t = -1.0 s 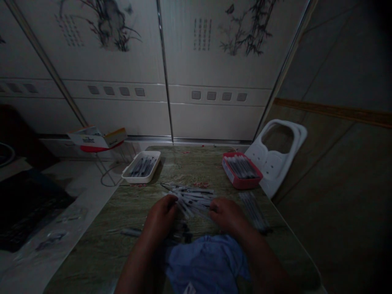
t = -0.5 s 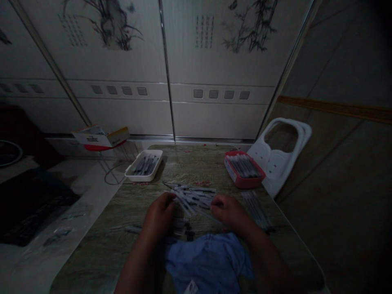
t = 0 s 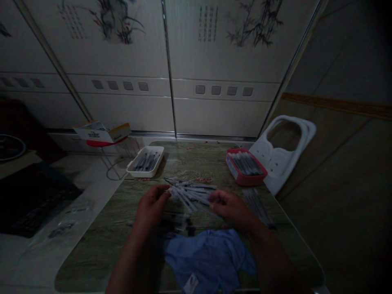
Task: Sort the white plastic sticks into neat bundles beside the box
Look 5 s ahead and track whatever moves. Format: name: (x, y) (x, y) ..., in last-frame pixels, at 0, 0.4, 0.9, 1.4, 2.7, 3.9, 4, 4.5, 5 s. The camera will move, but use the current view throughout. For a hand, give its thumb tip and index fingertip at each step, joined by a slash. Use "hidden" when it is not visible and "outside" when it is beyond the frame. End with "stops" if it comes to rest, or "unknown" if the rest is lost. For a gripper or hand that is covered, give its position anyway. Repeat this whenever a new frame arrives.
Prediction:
translucent white pen barrel: hidden (172, 215) (170, 216) (174, 205) (177, 197) (169, 196) (168, 195) (163, 189) (165, 187)
thin black pen refill: hidden (202, 202) (209, 205) (211, 205) hidden hidden hidden (208, 197) (209, 188)
left hand: (170, 192)/(169, 187) (162, 192)/(161, 188) (157, 225)/(161, 214) (168, 206)/(170, 196) (170, 186)/(174, 188) (155, 187)/(157, 188) (155, 187)/(157, 188) (157, 185)/(156, 182) (156, 183)/(166, 181)
right hand: (212, 206)/(209, 201) (210, 206)/(208, 204) (214, 195)/(214, 197) (214, 193)/(213, 196) (204, 206)/(203, 206) (203, 206)/(204, 207) (206, 206)/(207, 208) (214, 199)/(210, 197) (216, 191)/(214, 190)

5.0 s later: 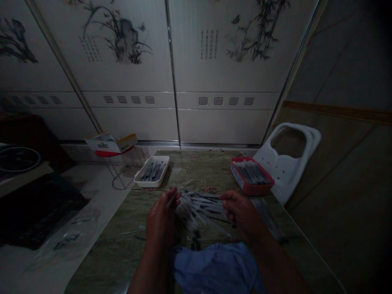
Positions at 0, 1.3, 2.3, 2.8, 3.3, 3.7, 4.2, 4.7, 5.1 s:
translucent white pen barrel: (173, 198) (168, 199) (198, 204) (178, 197) (179, 197) (185, 199) (195, 200) stops
thin black pen refill: (217, 198) (204, 206) (209, 204) hidden hidden hidden hidden hidden hidden
left hand: (165, 194)/(174, 191) (173, 201)/(168, 196) (197, 204)/(195, 203) (178, 200)/(176, 200) (181, 201)/(178, 200) (186, 201)/(183, 200) (192, 202)/(189, 200) stops
right hand: (223, 202)/(221, 201) (216, 209)/(215, 206) (216, 203)/(217, 203) (206, 231)/(203, 231) (205, 238)/(201, 238) (209, 208)/(207, 205) (211, 202)/(211, 202) stops

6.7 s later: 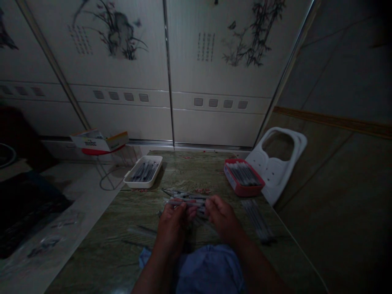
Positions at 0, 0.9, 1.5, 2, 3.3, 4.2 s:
left hand: (186, 203)/(182, 202) (187, 203)/(182, 202) (186, 202)/(184, 202) (187, 203)/(185, 202) (158, 200)/(155, 199) (179, 214)/(174, 214)
right hand: (207, 202)/(206, 211) (205, 203)/(205, 214) (206, 202)/(207, 217) (208, 201)/(208, 213) (218, 197)/(219, 199) (218, 197)/(219, 200)

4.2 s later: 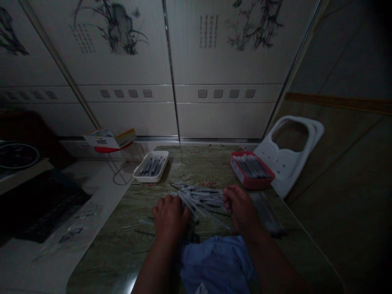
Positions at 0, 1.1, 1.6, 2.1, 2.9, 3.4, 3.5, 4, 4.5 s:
translucent white pen barrel: hidden (183, 198) (187, 197) (190, 200) (191, 203) (192, 202) (192, 202) (192, 200) (196, 190)
left hand: (186, 207)/(181, 207) (178, 193)/(178, 191) (181, 194)/(181, 192) (182, 194)/(182, 189) (183, 193)/(183, 188) (184, 192)/(184, 188) (185, 193)/(184, 188) (185, 193)/(184, 189) (194, 194)/(190, 186)
right hand: (225, 189)/(226, 192) (220, 191)/(221, 193) (216, 193)/(217, 195) (202, 210)/(199, 208) (200, 213)/(195, 211) (201, 214)/(197, 211) (202, 213)/(198, 211) (204, 208)/(200, 213) (237, 208)/(237, 211)

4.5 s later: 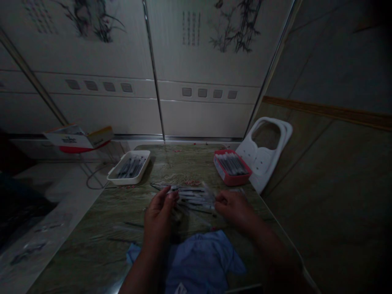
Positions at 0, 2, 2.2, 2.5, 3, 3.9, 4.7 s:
pink basket of pens: (232, 167) hidden (211, 155) stops
bundle of white pens: (239, 208) (239, 208) (239, 208) (238, 206) (232, 196) (216, 178) (220, 182)
translucent white pen barrel: (176, 190) (167, 190) (164, 191) (166, 191) (166, 190) (164, 190) (150, 191)
left hand: (173, 195)/(170, 187) (172, 194)/(171, 191) (171, 195)/(171, 191) (173, 195)/(173, 191) (172, 196)/(172, 191) (168, 195)/(170, 191) (147, 193)/(146, 189)

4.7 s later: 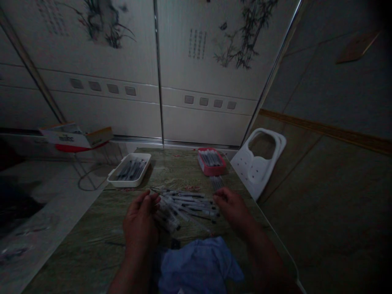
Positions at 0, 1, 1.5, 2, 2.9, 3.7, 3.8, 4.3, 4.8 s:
translucent white pen barrel: (153, 194) (169, 198) (172, 198) (172, 193) (173, 201) (167, 200) (166, 200) (162, 196) (162, 199)
thin black pen refill: hidden hidden (203, 217) (199, 216) (198, 216) (193, 209) (192, 207) (193, 211) (191, 210)
left hand: (151, 196)/(149, 191) (169, 198)/(170, 198) (172, 198)/(172, 198) (171, 198)/(170, 192) (180, 203)/(175, 198) (177, 200)/(167, 197) (174, 198)/(167, 195) (167, 197)/(157, 190) (166, 198)/(163, 196)
right hand: (216, 197)/(214, 199) (203, 217)/(205, 220) (216, 213)/(215, 213) (210, 219)/(208, 220) (207, 220)/(206, 220) (200, 212)/(199, 216) (201, 210)/(201, 215) (202, 217)/(203, 224) (202, 216)/(203, 222)

